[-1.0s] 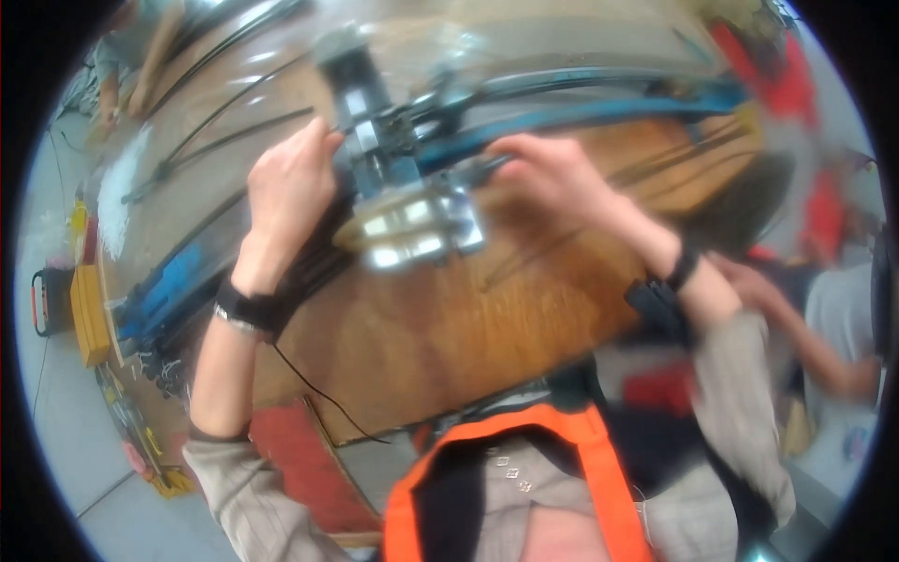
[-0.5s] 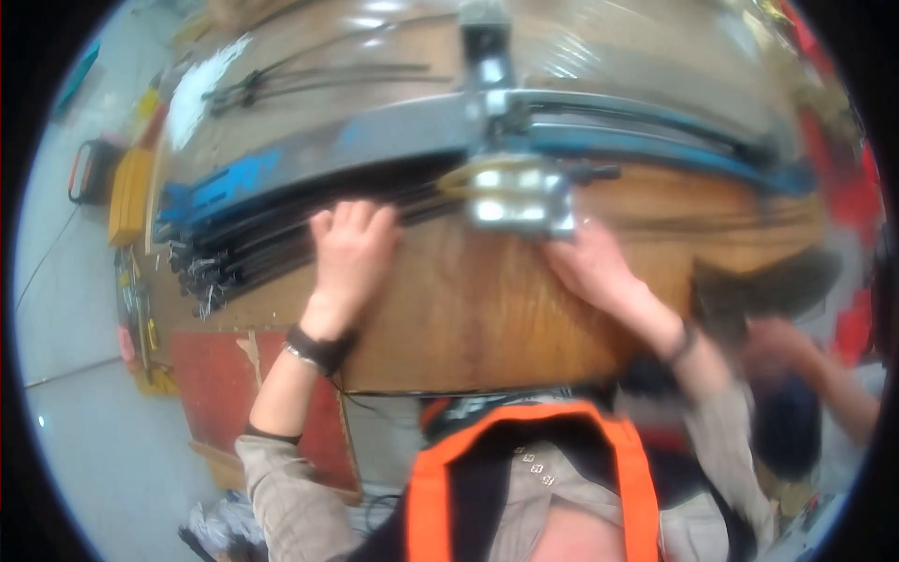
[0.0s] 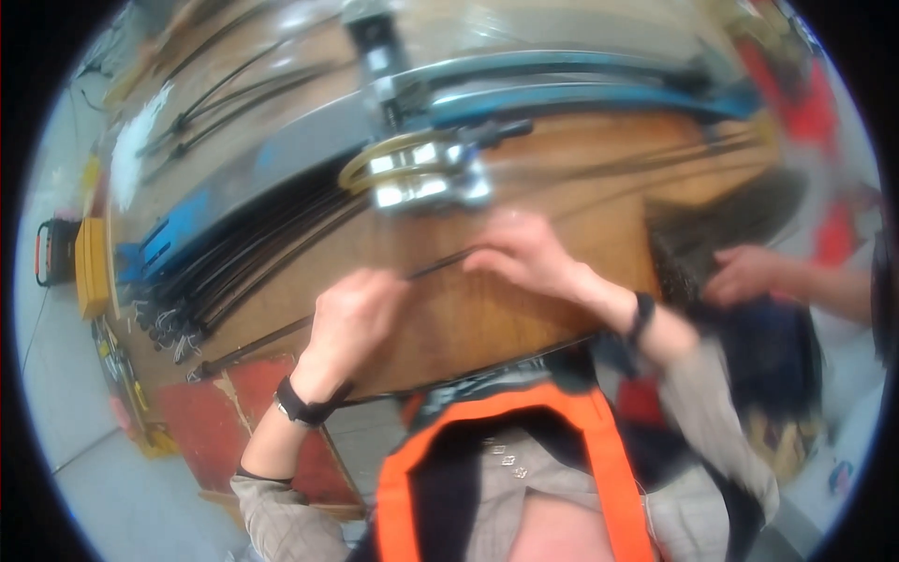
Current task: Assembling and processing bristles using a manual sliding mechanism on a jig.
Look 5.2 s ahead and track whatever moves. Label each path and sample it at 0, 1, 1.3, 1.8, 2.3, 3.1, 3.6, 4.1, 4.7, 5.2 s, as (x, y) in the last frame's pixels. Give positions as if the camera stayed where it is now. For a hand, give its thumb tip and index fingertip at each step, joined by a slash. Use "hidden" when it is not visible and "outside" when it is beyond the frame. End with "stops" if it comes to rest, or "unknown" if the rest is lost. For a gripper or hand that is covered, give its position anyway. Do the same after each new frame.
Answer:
black rod with end fitting: (351, 303) (318, 178) (263, 216) (253, 244) (264, 240) (181, 240) (187, 231) (232, 193) (256, 160) (260, 164)
left hand: (400, 289)/(390, 294) (369, 169)/(408, 122) (319, 198)/(353, 148) (285, 236)/(307, 183) (267, 233)/(285, 184) (157, 261)/(148, 235) (170, 240)/(163, 218) (240, 184)/(245, 159) (358, 104)/(353, 102) (345, 103)/(338, 112)
right hand: (470, 262)/(471, 246) (576, 141)/(594, 102) (533, 164)/(535, 117) (539, 159)/(550, 115) (513, 141)/(530, 102) (334, 89)/(336, 85) (329, 89)/(321, 89) (620, 61)/(611, 60) (648, 68)/(650, 65) (590, 138)/(581, 114)

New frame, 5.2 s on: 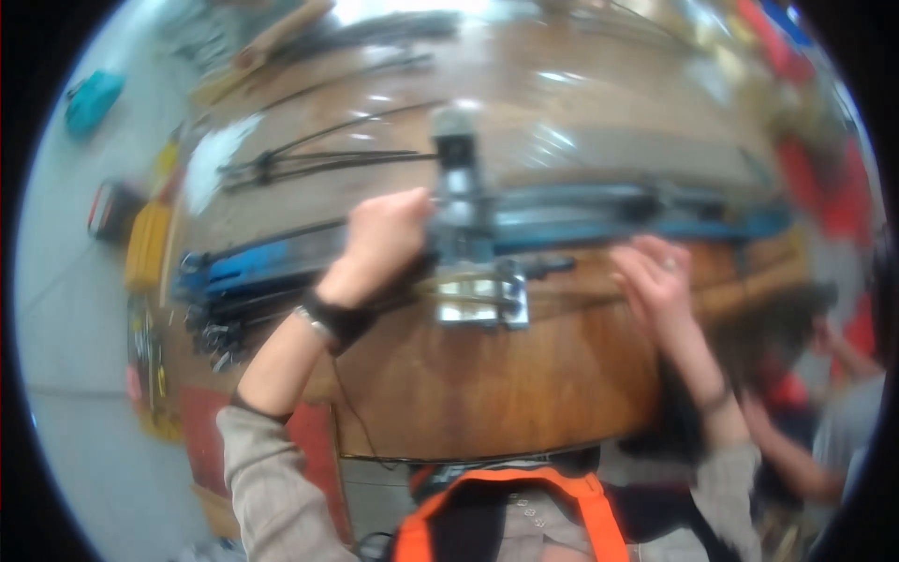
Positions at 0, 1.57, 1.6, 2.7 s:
black rod with end fitting: (337, 225) (325, 185) stops
black rod with end fitting: hidden (379, 376) (386, 374) (431, 290)
left hand: (428, 204)/(420, 210) (413, 365)/(415, 354) (421, 370)/(423, 360) (445, 300)/(468, 268)
right hand: (628, 272)/(624, 250) (526, 348)/(531, 338) (524, 353)/(528, 341) (637, 271)/(648, 229)

